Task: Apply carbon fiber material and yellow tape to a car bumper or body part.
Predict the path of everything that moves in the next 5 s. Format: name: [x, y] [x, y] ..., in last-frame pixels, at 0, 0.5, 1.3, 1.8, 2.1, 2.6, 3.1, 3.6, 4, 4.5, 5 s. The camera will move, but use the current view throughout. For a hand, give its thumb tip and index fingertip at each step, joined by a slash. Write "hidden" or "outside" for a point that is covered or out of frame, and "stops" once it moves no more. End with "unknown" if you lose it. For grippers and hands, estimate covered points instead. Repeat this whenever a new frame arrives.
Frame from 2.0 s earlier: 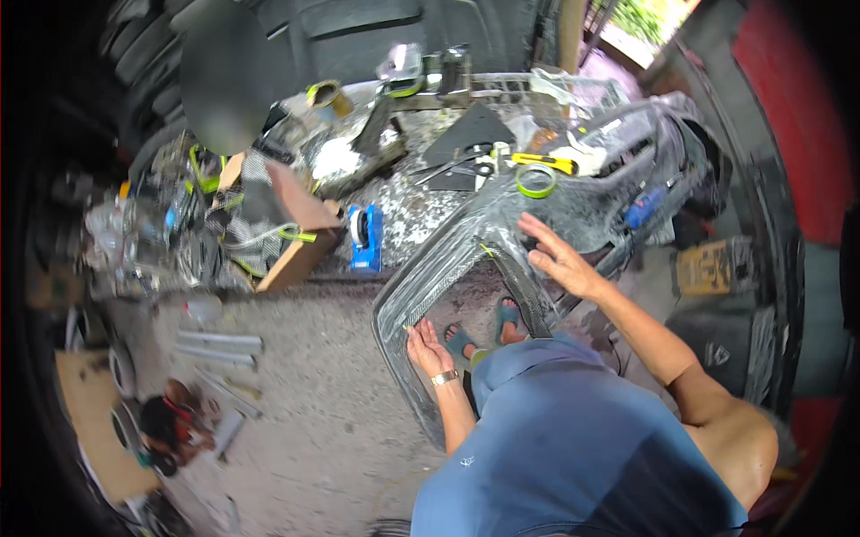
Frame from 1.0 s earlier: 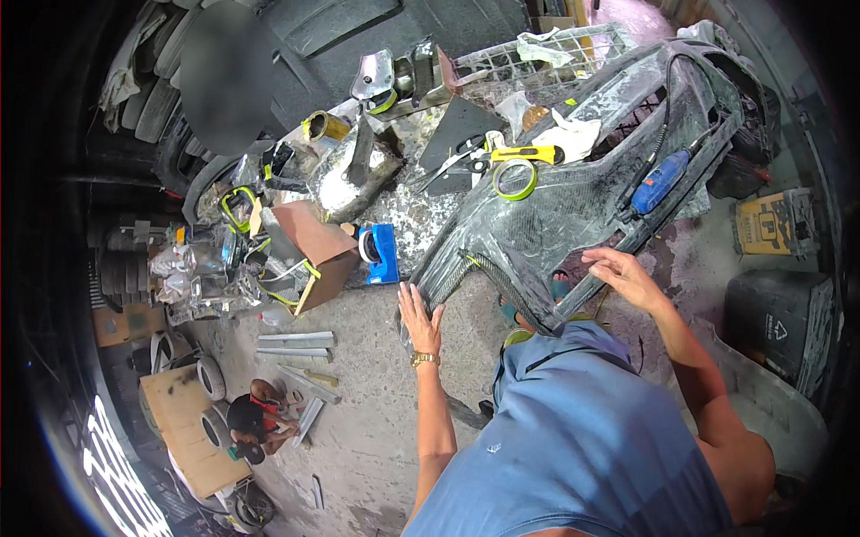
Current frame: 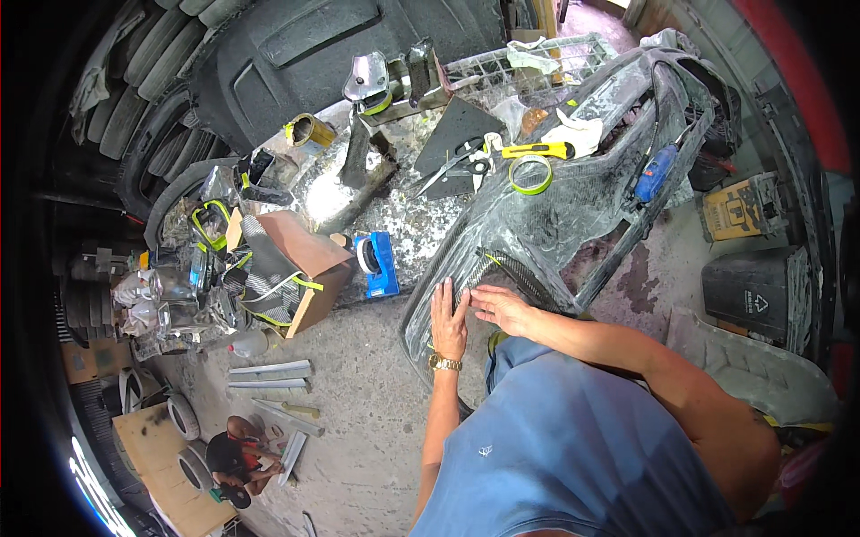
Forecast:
left hand: [456, 314]/[467, 289] [461, 313]/[470, 287] [458, 310]/[465, 306] [458, 307]/[462, 305] [452, 309]/[458, 305] [465, 323]/[458, 309] [462, 296]/[467, 275] [466, 291]/[472, 269] [457, 289]/[435, 263] [468, 282]/[434, 251] [472, 274]/[440, 242]
right hand: [475, 292]/[473, 289] [476, 286]/[477, 286] [480, 281]/[485, 282] [480, 279]/[485, 281] [479, 288]/[480, 287] [508, 345]/[501, 341] [527, 315]/[519, 311] [524, 318]/[516, 313] [525, 323]/[517, 318] [523, 317]/[514, 312] [527, 312]/[519, 307]

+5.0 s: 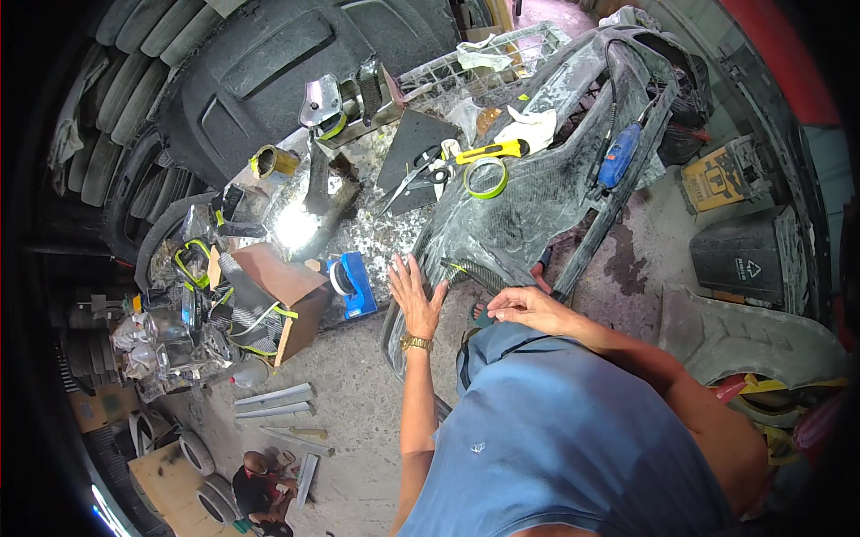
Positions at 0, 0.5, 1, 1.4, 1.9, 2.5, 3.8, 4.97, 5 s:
right hand: [499, 316]/[492, 311] [505, 315]/[499, 311] [504, 317]/[496, 312] [507, 318]/[500, 312] [514, 313]/[505, 309] [503, 319]/[497, 316] [502, 308]/[493, 303] [450, 281]/[419, 258] [450, 280]/[419, 257]

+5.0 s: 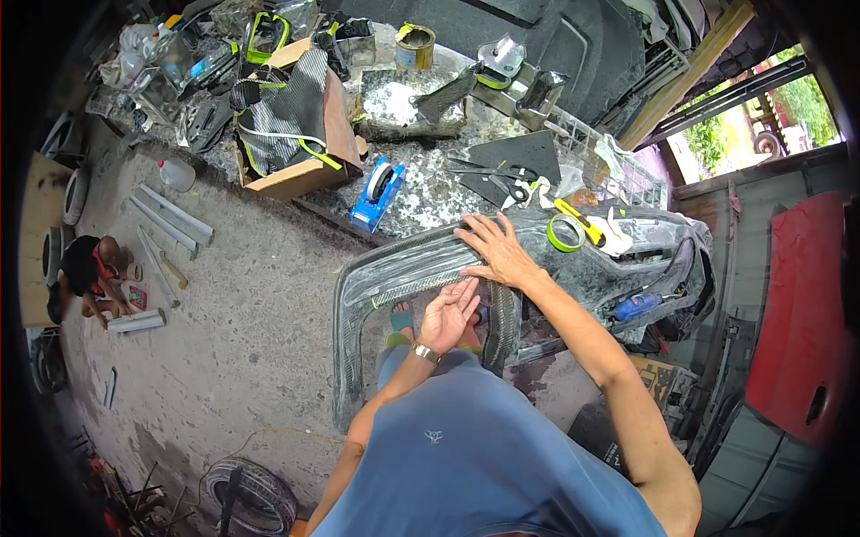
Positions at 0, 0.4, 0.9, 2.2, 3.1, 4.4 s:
left hand: [456, 296]/[462, 278] [458, 295]/[464, 277] [435, 303]/[439, 287] [405, 306]/[407, 295] [398, 311]/[398, 302] [377, 294]/[389, 297]
right hand: [465, 271]/[461, 232] [476, 273]/[471, 231] [443, 277]/[438, 236] [416, 286]/[408, 243] [402, 289]/[400, 247] [484, 342]/[470, 329]

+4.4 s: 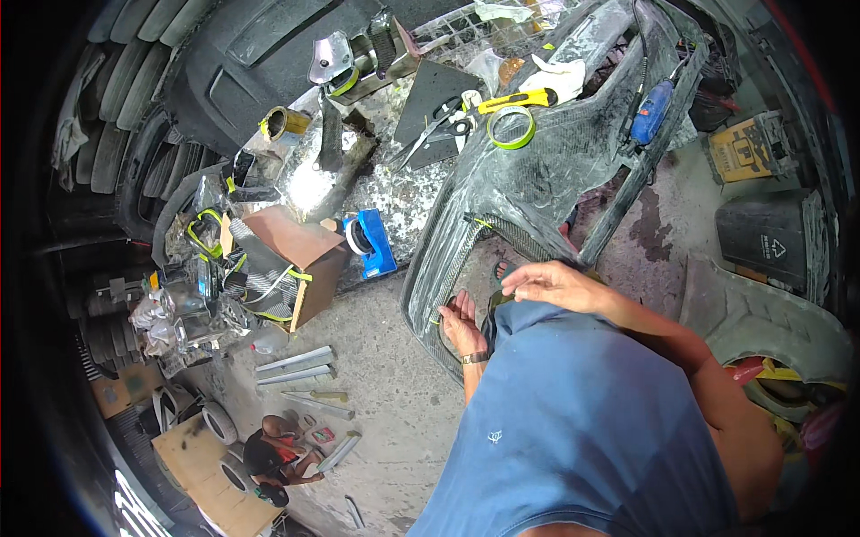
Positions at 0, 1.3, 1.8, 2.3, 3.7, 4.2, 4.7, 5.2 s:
left hand: [439, 307]/[455, 296] [468, 243]/[481, 244] [460, 265]/[478, 260] [446, 308]/[467, 293] [484, 230]/[501, 233] [493, 226]/[497, 232] [492, 224]/[493, 226] [497, 226]/[502, 224]
right hand: [520, 293]/[506, 287] [527, 291]/[515, 283] [529, 296]/[517, 288] [522, 300]/[512, 295] [537, 289]/[521, 281] [537, 287]/[523, 279] [530, 300]/[516, 292] [542, 307]/[530, 298]

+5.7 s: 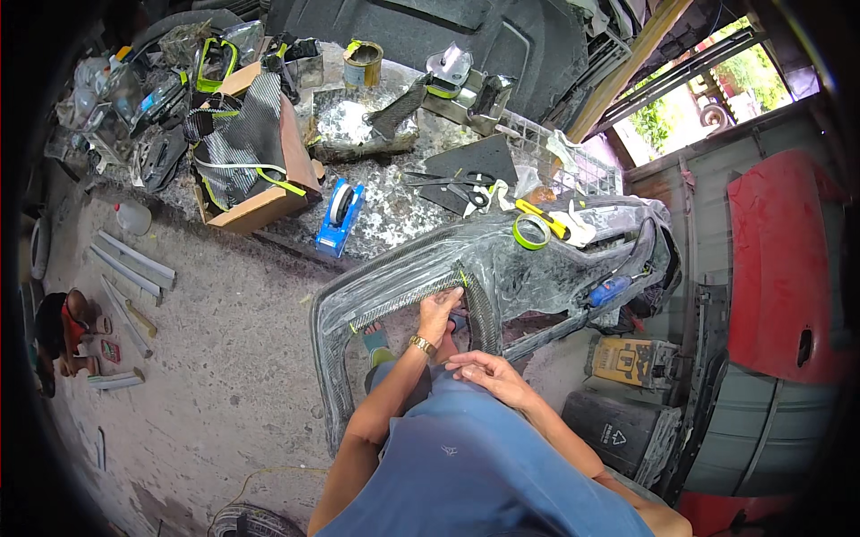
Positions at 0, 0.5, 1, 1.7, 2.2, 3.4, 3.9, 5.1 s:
right hand: [464, 372]/[452, 361] [464, 367]/[453, 356] [491, 336]/[479, 325] [496, 333]/[484, 323] [497, 323]/[484, 315] [475, 286]/[481, 273] [466, 289]/[479, 266] [498, 288]/[499, 282]

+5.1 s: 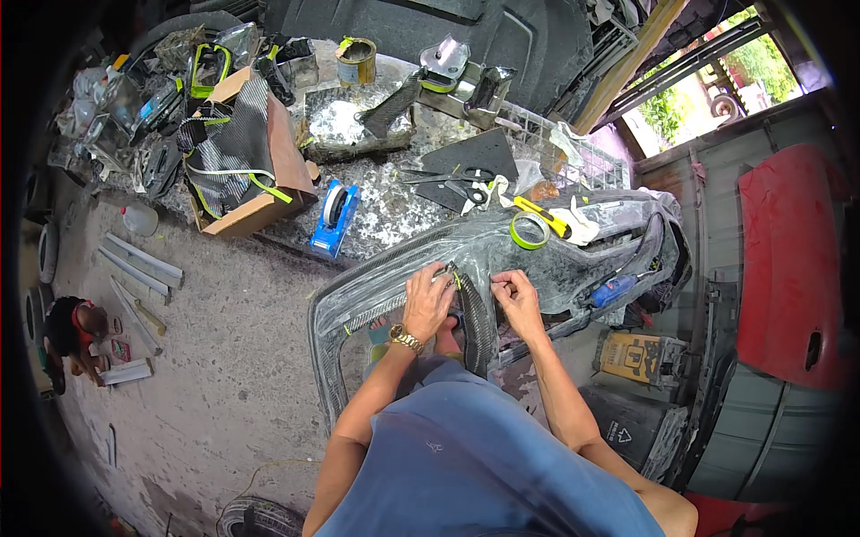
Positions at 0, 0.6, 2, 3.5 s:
roll of yellow tape: [528, 231] [528, 231] [508, 323] [527, 229]
left hand: [452, 292]/[452, 277] [453, 286]/[450, 266] [488, 318]/[484, 314] [455, 312]/[461, 306]
right hand: [495, 288]/[497, 281] [525, 261]/[528, 253] [501, 319]/[503, 314] [482, 298]/[481, 291]

